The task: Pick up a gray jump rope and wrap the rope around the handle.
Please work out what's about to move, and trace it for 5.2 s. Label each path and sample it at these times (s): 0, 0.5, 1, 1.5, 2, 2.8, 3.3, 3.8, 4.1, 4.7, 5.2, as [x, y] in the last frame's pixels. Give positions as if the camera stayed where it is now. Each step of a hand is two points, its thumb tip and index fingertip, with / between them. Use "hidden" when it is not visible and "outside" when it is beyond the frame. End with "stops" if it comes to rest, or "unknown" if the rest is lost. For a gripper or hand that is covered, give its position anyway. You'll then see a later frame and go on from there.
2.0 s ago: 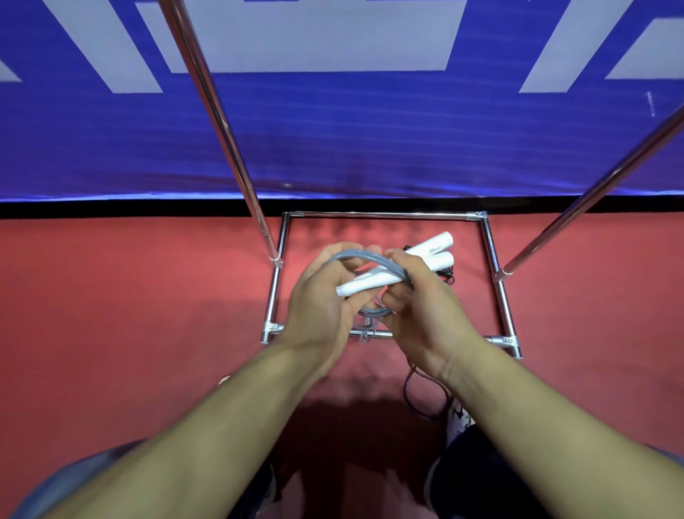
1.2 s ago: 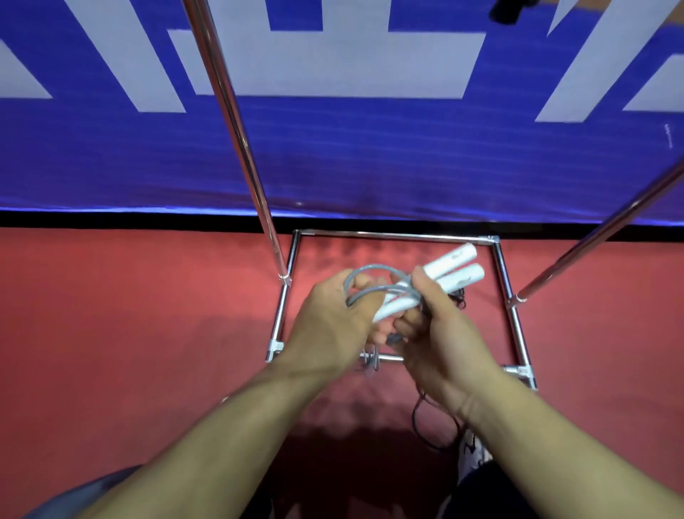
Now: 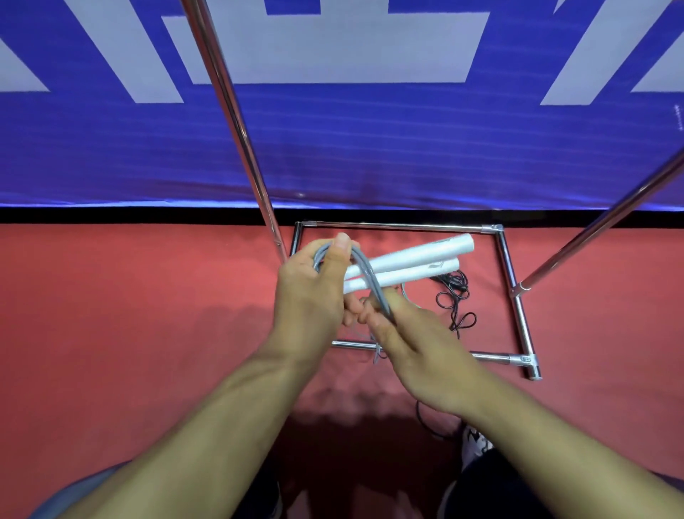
gray jump rope with white handles: [383, 271] [404, 341] [376, 330] [363, 272] [348, 269] [347, 298] [347, 267] [360, 286] [357, 266] [342, 262] [378, 319]
left hand: [343, 234]/[359, 256] [385, 286]/[383, 323] [365, 287]/[360, 306] [326, 234]/[336, 256] [311, 232]/[321, 255] [326, 256]/[331, 265] [307, 230]/[315, 238] [327, 239]/[332, 251] [318, 234]/[328, 245] [299, 231]/[309, 235] [350, 265]/[356, 282]
right hand: [369, 315]/[361, 324] [403, 290]/[396, 282] [414, 295]/[439, 295] [372, 327]/[384, 319] [368, 340]/[358, 337] [429, 285]/[427, 283] [390, 310]/[400, 309] [449, 265]/[446, 252] [389, 317]/[362, 278] [377, 312]/[350, 330] [418, 306]/[407, 287]

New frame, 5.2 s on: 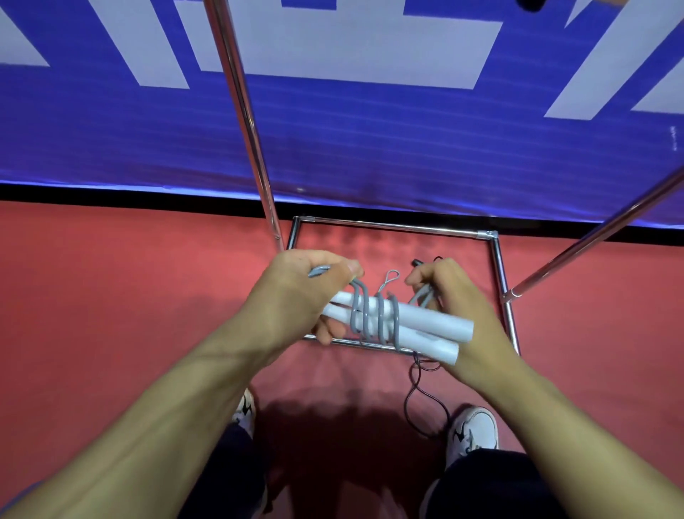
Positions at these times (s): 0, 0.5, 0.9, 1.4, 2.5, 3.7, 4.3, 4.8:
gray jump rope with white handles: [379, 319] [347, 280] [353, 280] [340, 256] [333, 251] [365, 273] [375, 286] [373, 294]
left hand: [355, 264]/[360, 281] [306, 240]/[316, 244] [311, 237]/[319, 247] [293, 225]/[303, 241] [285, 222]/[295, 235] [322, 240]/[331, 252] [332, 250]/[341, 261] [334, 249]/[338, 265]
right hand: [420, 308]/[409, 289] [386, 308]/[387, 301] [376, 320]/[363, 329] [372, 315]/[350, 326] [402, 291]/[381, 282] [409, 258]/[397, 293] [393, 267]/[367, 288] [378, 291]/[393, 341]

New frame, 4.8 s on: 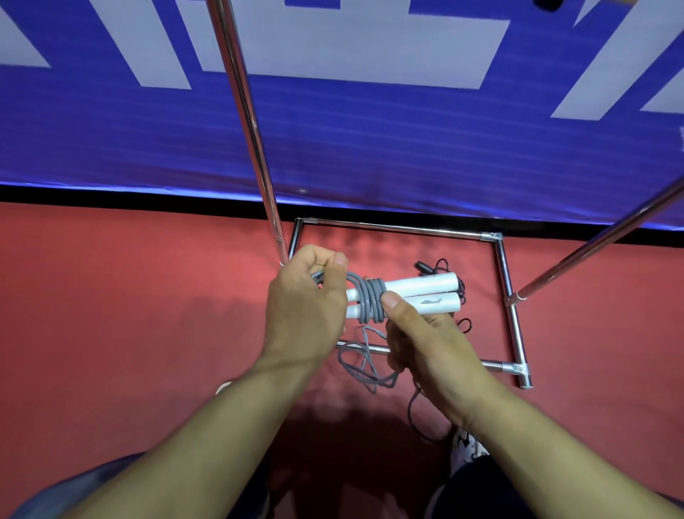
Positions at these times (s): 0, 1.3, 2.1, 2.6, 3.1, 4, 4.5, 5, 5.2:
gray jump rope with white handles: [379, 300] [345, 342] [345, 304] [341, 313] [343, 339] [336, 295] [340, 296] stops
left hand: [339, 253]/[343, 269] [329, 270]/[332, 282] [300, 237]/[313, 246] [312, 252]/[322, 260] [323, 263]/[327, 277] [282, 234]/[295, 238] [282, 228]/[295, 232] [293, 245]/[305, 247] [290, 242]/[301, 247]
right hand: [385, 297]/[400, 348] [401, 309]/[409, 304] [347, 355]/[338, 379] [376, 345]/[363, 347] [406, 317]/[403, 317] [375, 339]/[364, 316] [366, 329]/[395, 333] [362, 327]/[378, 310] [362, 332]/[354, 333]

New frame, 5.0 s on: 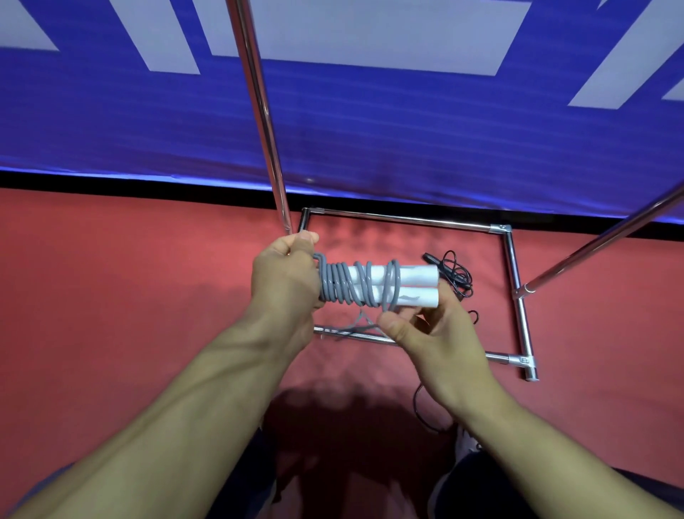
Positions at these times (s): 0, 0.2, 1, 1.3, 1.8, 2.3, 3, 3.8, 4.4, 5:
gray jump rope with white handles: [358, 284] [356, 285] [363, 282] [361, 285] [383, 294] [385, 308] [346, 329] [345, 280] [345, 306] [344, 283]
left hand: [306, 232]/[319, 235] [303, 229]/[315, 234] [306, 229]/[320, 232] [304, 231]/[318, 234] [327, 248]/[339, 255] [334, 234]/[347, 245] [330, 242]/[336, 253] [290, 212]/[306, 218] [302, 225]/[312, 231] [283, 222]/[296, 227]
right hand: [375, 315]/[391, 299] [376, 320]/[368, 322] [385, 314]/[396, 342] [386, 298]/[366, 329] [403, 298]/[386, 315] [377, 328]/[386, 388] [404, 316]/[414, 322] [367, 356]/[350, 344] [418, 312]/[423, 311] [363, 329]/[352, 328]

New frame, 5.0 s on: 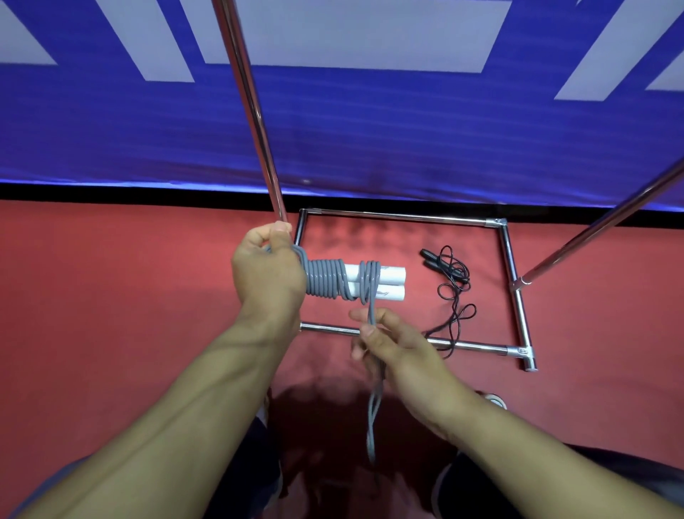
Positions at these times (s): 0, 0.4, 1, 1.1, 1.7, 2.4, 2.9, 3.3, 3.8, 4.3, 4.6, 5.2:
gray jump rope with white handles: [338, 278] [340, 280] [360, 287] [365, 291] [357, 299] [334, 275] [331, 267] [336, 272] [337, 270] [359, 279] [354, 276] [339, 316]
left hand: [278, 223]/[290, 227] [282, 224]/[296, 227] [302, 246]/[315, 255] [305, 242]/[318, 250] [320, 229]/[328, 241] [272, 227]/[282, 225] [268, 224]/[280, 228] [271, 227]/[282, 228] [271, 225]/[283, 231] [299, 241]/[309, 244] [293, 223]/[305, 230] [310, 239]/[315, 248]
right hand: [358, 322]/[347, 321] [371, 314]/[354, 323] [397, 283]/[378, 317] [382, 290]/[381, 344] [386, 323]/[364, 323] [382, 332]/[389, 319] [386, 298]/[368, 303] [363, 314]/[365, 330] [378, 292]/[361, 301] [400, 276]/[397, 324] [372, 305]/[358, 337] [396, 318]/[404, 313]

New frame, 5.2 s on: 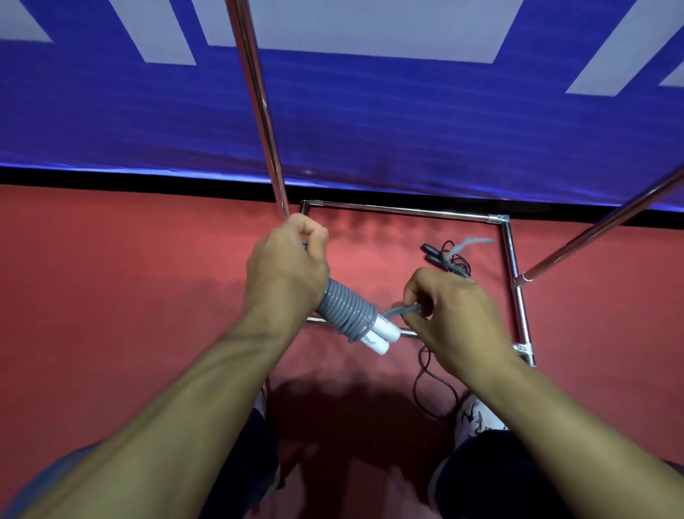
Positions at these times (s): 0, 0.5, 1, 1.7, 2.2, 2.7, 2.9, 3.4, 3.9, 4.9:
gray jump rope with white handles: [344, 308] [353, 281] [339, 267] [368, 281] [357, 296] [349, 292] [347, 280] [356, 270] [344, 261] [349, 249]
left hand: [316, 229]/[321, 238] [303, 201]/[312, 206] [277, 208]/[288, 210] [311, 229]/[323, 241] [321, 222]/[332, 232] [305, 210]/[314, 215] [296, 200]/[305, 206] [288, 200]/[301, 204] [272, 209]/[285, 209] [277, 204]/[289, 206]
right hand: [402, 311]/[410, 307] [371, 326]/[378, 338] [378, 286]/[357, 311] [410, 268]/[400, 332] [388, 320]/[373, 315] [414, 303]/[409, 298] [390, 305]/[376, 295] [380, 310]/[387, 319] [392, 289]/[379, 299] [400, 279]/[378, 312]

